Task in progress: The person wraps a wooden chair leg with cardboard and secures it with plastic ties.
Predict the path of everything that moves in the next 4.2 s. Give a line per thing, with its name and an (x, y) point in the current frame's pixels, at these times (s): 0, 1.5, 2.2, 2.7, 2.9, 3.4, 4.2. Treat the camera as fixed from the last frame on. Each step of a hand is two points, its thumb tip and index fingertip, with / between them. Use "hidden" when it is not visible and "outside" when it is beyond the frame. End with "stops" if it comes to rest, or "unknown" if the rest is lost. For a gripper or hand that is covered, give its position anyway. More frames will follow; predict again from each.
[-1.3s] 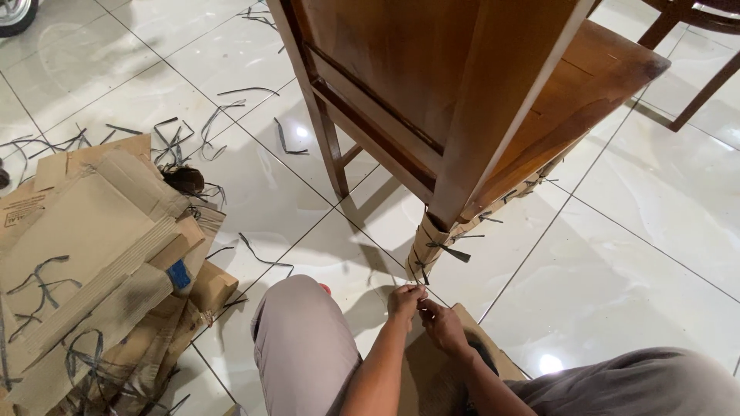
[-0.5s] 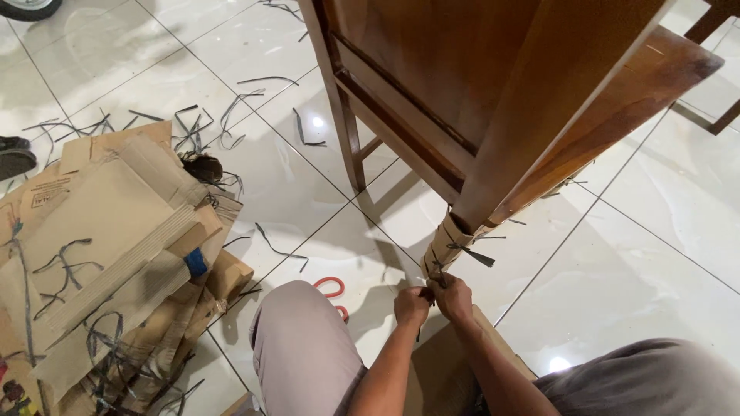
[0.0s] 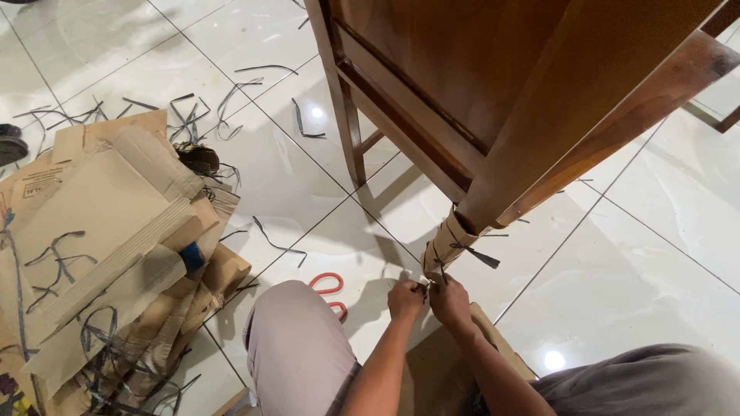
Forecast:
left hand: (420, 293)/(420, 289) (428, 281)/(428, 278) (405, 264)/(411, 266) (406, 256)/(409, 258) (405, 257)/(410, 258) (400, 262)/(402, 263) (419, 271)/(409, 261)
right hand: (431, 285)/(426, 278) (433, 291)/(435, 297) (443, 288)/(440, 287) (437, 295)/(432, 290) (435, 300)/(429, 289) (436, 297)/(433, 291) (436, 290)/(435, 283)

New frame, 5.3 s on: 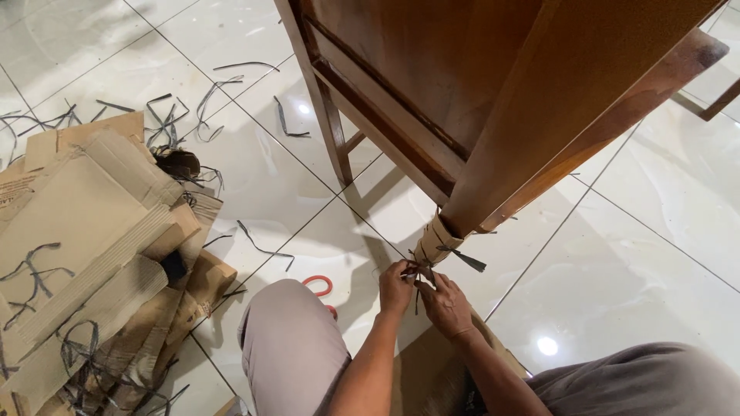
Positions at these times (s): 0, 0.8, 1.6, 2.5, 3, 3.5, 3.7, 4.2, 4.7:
right hand: (420, 289)/(413, 285) (425, 284)/(419, 283) (423, 278)/(427, 280) (420, 283)/(421, 279) (420, 281)/(426, 279) (422, 280)/(421, 280) (424, 280)/(422, 281) (423, 278)/(429, 276) (426, 278)/(430, 282)

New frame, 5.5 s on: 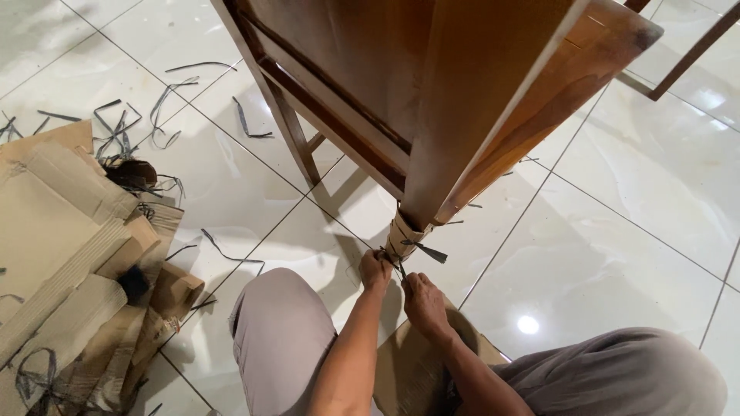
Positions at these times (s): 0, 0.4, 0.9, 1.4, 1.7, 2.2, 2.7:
wooden chair: (419, 98) (419, 98) (419, 98) (424, 82) (430, 95) (423, 74) (418, 55)
black plastic tie: (397, 263) (399, 268) (407, 290) stops
left hand: (382, 254)/(384, 256) (382, 251)/(383, 252) (371, 219)/(373, 220) (308, 130)/(295, 128) (294, 105)/(263, 96) (287, 114)/(268, 78) (296, 120)/(272, 99)
right hand: (404, 282)/(406, 287) (411, 285)/(412, 284) (453, 237)/(449, 232) (472, 203)/(468, 186) (463, 210)/(474, 184) (475, 182)/(478, 162) (514, 149)/(495, 144)

